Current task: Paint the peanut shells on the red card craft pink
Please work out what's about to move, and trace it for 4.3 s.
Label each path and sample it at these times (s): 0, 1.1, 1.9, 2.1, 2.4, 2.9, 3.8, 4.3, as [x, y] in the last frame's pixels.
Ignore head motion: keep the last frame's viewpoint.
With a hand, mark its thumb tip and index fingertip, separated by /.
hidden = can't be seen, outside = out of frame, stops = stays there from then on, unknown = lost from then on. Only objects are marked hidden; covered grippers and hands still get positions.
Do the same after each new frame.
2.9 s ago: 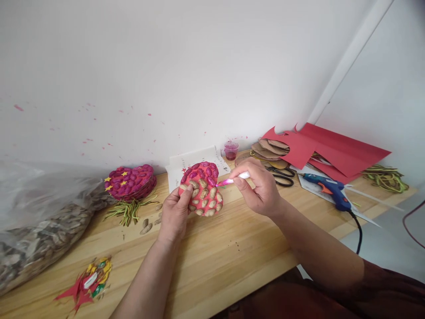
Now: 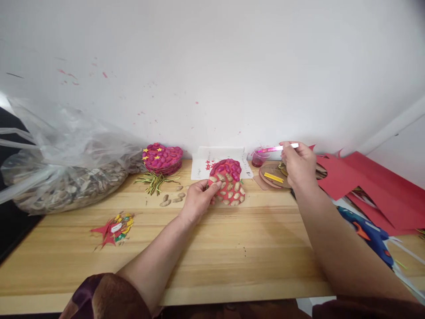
white-handled paintbrush with pink tip: [278, 148] [262, 184] [262, 185] [260, 187] [263, 186] [256, 189] [252, 193] [249, 193]
left hand: [224, 182]/[217, 192] [224, 189]/[217, 201] [224, 189]/[218, 201] [224, 189]/[219, 201] [224, 189]/[218, 201] [222, 187]/[214, 200] stops
right hand: [284, 141]/[278, 145] [268, 184]/[263, 183] [264, 187]/[262, 186] [263, 188]/[259, 187] [266, 188]/[262, 185] [261, 191]/[257, 190] [252, 195]/[248, 195] [249, 195]/[246, 195]

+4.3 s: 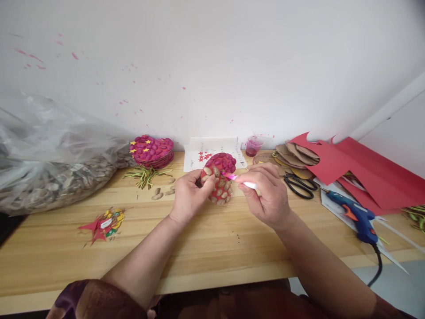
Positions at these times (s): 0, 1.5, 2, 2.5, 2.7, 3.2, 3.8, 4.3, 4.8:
white-handled paintbrush with pink tip: [240, 181] [237, 182] [236, 183] [242, 179] [242, 178] [241, 179] [243, 179] [245, 178] [249, 173]
right hand: [240, 183]/[237, 183] [237, 185]/[233, 185] [237, 185]/[233, 186] [242, 181]/[239, 181] [243, 181]/[238, 181] [241, 182]/[237, 182] [244, 181]/[239, 180] [246, 180]/[241, 180] [252, 175]/[246, 174]

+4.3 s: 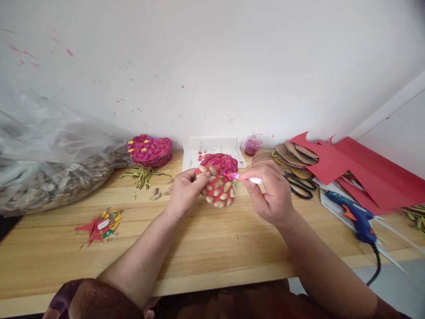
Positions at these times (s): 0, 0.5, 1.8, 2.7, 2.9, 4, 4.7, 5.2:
white-handled paintbrush with pink tip: [244, 178] [248, 173] [258, 136] [251, 171] [252, 171] [250, 175] [244, 179] [243, 181]
right hand: [245, 180]/[241, 180] [251, 175]/[245, 174] [259, 132]/[260, 136] [261, 167]/[254, 167] [260, 167]/[254, 167] [256, 174]/[251, 174] [249, 179]/[245, 181] [247, 181]/[242, 182]

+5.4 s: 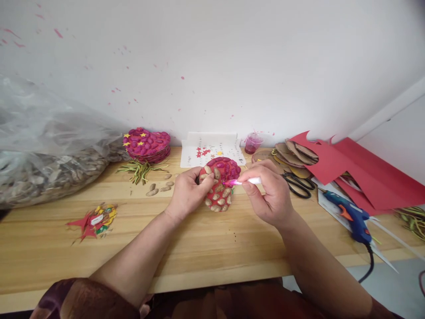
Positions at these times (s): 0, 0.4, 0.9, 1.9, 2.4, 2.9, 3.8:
left hand: [213, 175]/[206, 186] [214, 177]/[208, 186] [214, 178]/[210, 186] [213, 172]/[203, 183] [212, 173]/[205, 183] [213, 169]/[205, 179] [215, 168]/[209, 176]
right hand: [244, 181]/[240, 185] [240, 184]/[237, 187] [239, 186]/[237, 189] [247, 180]/[241, 180] [246, 180]/[241, 181] [249, 178]/[244, 180] [250, 178]/[245, 178]

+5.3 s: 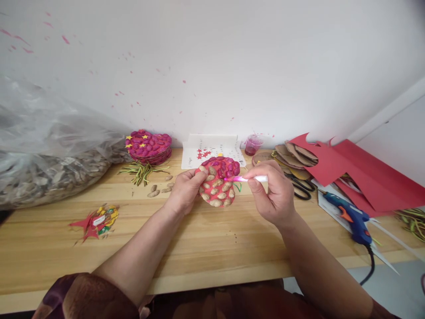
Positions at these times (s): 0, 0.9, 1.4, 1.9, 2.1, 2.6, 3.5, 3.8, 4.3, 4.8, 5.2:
white-handled paintbrush with pink tip: [246, 179] [249, 177] [250, 176] [249, 176] [248, 176] [251, 175] [257, 173] stops
right hand: [249, 179]/[245, 181] [255, 176]/[250, 176] [255, 176]/[250, 176] [255, 175]/[250, 175] [254, 176]/[249, 176] [257, 175]/[251, 175] [265, 170]/[258, 170] stops

